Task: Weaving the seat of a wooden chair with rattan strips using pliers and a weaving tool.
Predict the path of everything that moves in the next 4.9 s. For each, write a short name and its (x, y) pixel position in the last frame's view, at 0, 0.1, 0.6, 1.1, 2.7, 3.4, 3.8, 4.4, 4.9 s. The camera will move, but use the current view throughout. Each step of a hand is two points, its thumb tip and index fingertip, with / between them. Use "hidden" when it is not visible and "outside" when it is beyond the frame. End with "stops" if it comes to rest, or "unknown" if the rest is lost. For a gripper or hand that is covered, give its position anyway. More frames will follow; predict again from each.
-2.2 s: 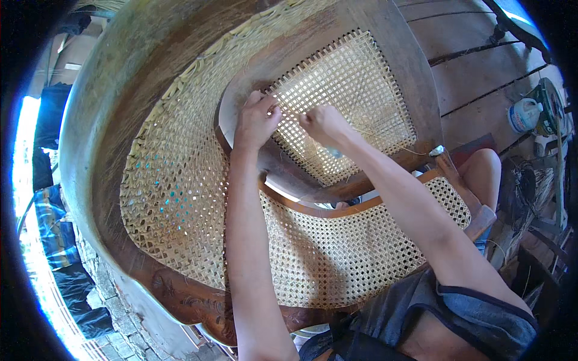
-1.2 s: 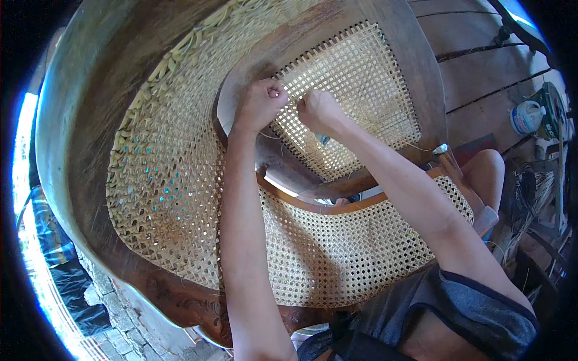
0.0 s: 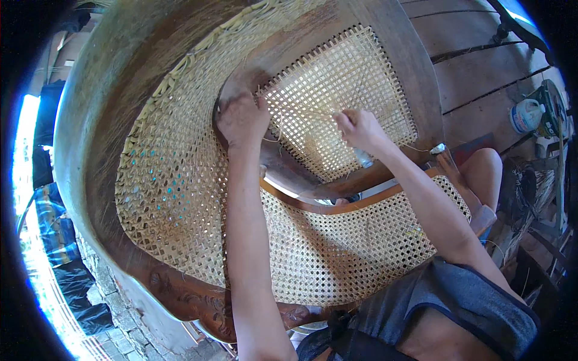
small metal pliers with light blue handle: (359, 152) (355, 142) (292, 112) (358, 112) hidden (326, 133) (321, 133) (374, 162) (334, 143)
long thin rattan strip: (303, 112) (296, 111) (257, 105) (308, 114) (377, 135) (293, 101) (295, 104) (337, 119) (302, 104)
left hand: (259, 98)/(255, 101) (252, 102)/(247, 110) (233, 107)/(233, 100) (268, 105)/(261, 103) (469, 180)/(462, 173) (287, 99)/(282, 96) (287, 97)/(283, 93) (324, 113)/(326, 107) (297, 100)/(292, 99)
right hand: (336, 115)/(340, 126) (334, 114)/(331, 120) (294, 115)/(299, 110) (353, 114)/(359, 113) (362, 102)/(358, 114) (311, 116)/(318, 125) (307, 114)/(308, 124) (344, 127)/(356, 139) (316, 117)/(323, 128)

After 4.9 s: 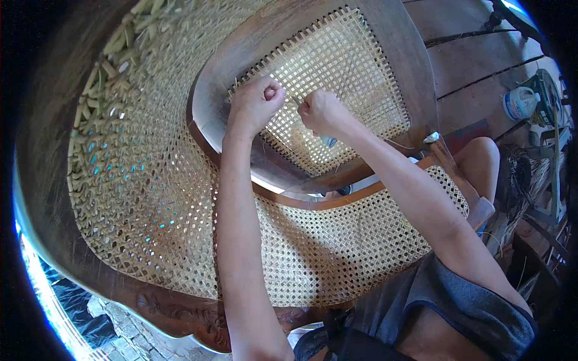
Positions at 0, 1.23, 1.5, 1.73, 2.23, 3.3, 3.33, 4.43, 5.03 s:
small metal pliers with light blue handle: (323, 135) (370, 148) (371, 147) (335, 132) (323, 134) (355, 138) (355, 136) (374, 113) (416, 107)
long thin rattan strip: (287, 95) (318, 108) (326, 102) (301, 95) (299, 101) (300, 106) (297, 105) (322, 107) (356, 119)
left hand: (282, 92)/(276, 90) (284, 97)/(286, 93) (319, 101)/(318, 98) (299, 93)/(295, 92) (291, 91)/(284, 91) (253, 94)/(247, 95) (254, 94)/(250, 97) (274, 98)/(271, 95) (274, 102)/(273, 96)
right hand: (302, 109)/(311, 119) (341, 109)/(352, 124) (332, 107)/(348, 118) (314, 105)/(322, 114) (302, 102)/(310, 113) (340, 116)/(340, 121) (339, 116)/(338, 118) (366, 117)/(368, 112) (412, 126)/(414, 124)

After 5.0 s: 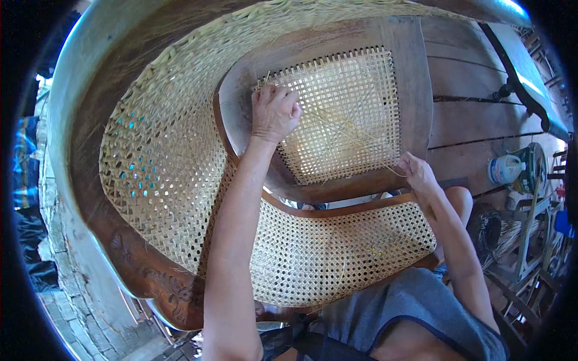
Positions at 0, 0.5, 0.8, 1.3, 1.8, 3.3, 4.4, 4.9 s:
small metal pliers with light blue handle: (411, 144) (443, 148) (332, 130) (335, 143) (331, 145) (340, 152) (387, 182) (345, 154)
long thin rattan strip: (357, 140) (353, 133) (338, 142) (316, 104) (318, 105) (330, 113) (367, 134) (335, 112)
left hand: (292, 102)/(293, 97) (423, 174)/(414, 170) (392, 162)/(393, 159) (313, 101)/(307, 97) (315, 95)/(310, 91) (322, 109)/(323, 105) (358, 131)/(357, 126) (331, 107)/(326, 105)
right hand: (402, 161)/(404, 159) (435, 129)/(429, 130) (333, 109)/(327, 121) (329, 125)/(328, 136) (324, 119)/(325, 131) (330, 118)/(331, 136) (369, 138)/(371, 155) (336, 123)/(338, 140)

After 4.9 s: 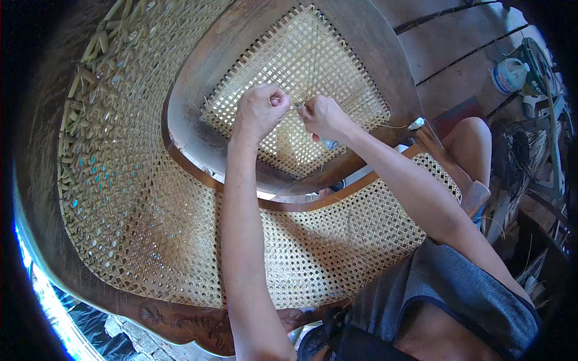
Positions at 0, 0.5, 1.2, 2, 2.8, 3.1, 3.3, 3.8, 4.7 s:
small metal pliers with light blue handle: (324, 138) (327, 141) (354, 111) (340, 110) (409, 115) (426, 114) (359, 92) (331, 130) (354, 118)
long thin rattan strip: (293, 101) (294, 105) (301, 114) (300, 112) (367, 133) (385, 145) (383, 141) (295, 100) (329, 111)
left hand: (287, 99)/(281, 99) (290, 105)/(286, 102) (264, 111)/(255, 116) (271, 110)/(265, 105) (293, 100)/(292, 91) (384, 116)/(380, 114) (301, 86)/(295, 84) (287, 98)/(281, 95) (306, 106)/(299, 98)
right hand: (301, 111)/(312, 127) (299, 109)/(309, 126) (345, 117)/(346, 115) (337, 115)/(342, 109) (401, 119)/(404, 118) (407, 122)/(405, 126) (361, 93)/(367, 91) (315, 114)/(322, 124) (341, 118)/(354, 126)

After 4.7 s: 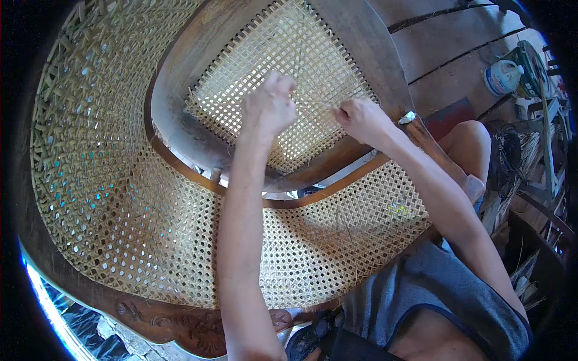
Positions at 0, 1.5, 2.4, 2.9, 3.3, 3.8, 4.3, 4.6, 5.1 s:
small metal pliers with light blue handle: (342, 112) (343, 110) (355, 105) (400, 128) (372, 126) (331, 124) (335, 130) (345, 109) (349, 133)
long thin rattan strip: (316, 104) (313, 102) (319, 105) (376, 128) (311, 97) (300, 92) (307, 96) (323, 102) (320, 93)
left hand: (293, 98)/(286, 90) (289, 97)/(286, 91) (279, 98)/(277, 93) (356, 107)/(354, 113) (297, 78)/(293, 79) (294, 89)/(287, 87) (297, 87)/(290, 88) (305, 97)/(302, 93) (313, 92)/(309, 91)
right hand: (329, 111)/(342, 120) (330, 108)/(343, 120) (347, 106)/(349, 100) (388, 124)/(391, 122) (348, 96)/(351, 104) (313, 102)/(319, 115) (312, 102)/(320, 117) (335, 106)/(350, 119) (325, 104)/(336, 116)

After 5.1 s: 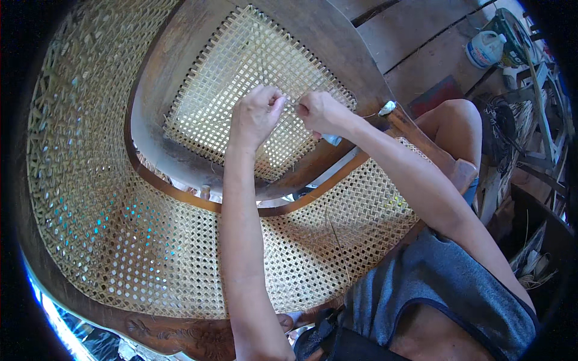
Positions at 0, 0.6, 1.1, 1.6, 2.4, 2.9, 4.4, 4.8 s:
small metal pliers with light blue handle: (326, 134) (313, 136) (313, 133) (327, 106) (340, 97) (369, 100) (301, 106) (324, 128)
long thin rattan strip: (291, 99) (283, 105) (283, 100) (300, 107) (307, 106) (326, 103) (325, 140) (327, 140)
left hand: (283, 99)/(279, 98) (275, 98)/(269, 97) (275, 96)/(271, 94) (274, 110)/(274, 99) (267, 107)/(267, 102) (276, 100)/(266, 94) (277, 96)/(272, 95) (281, 96)/(276, 96)
right hand: (297, 109)/(310, 119) (290, 107)/(298, 119) (290, 107)/(299, 119) (317, 106)/(329, 116) (350, 110)/(348, 102) (368, 106)/(374, 101) (301, 115)/(305, 118) (301, 111)/(308, 123)

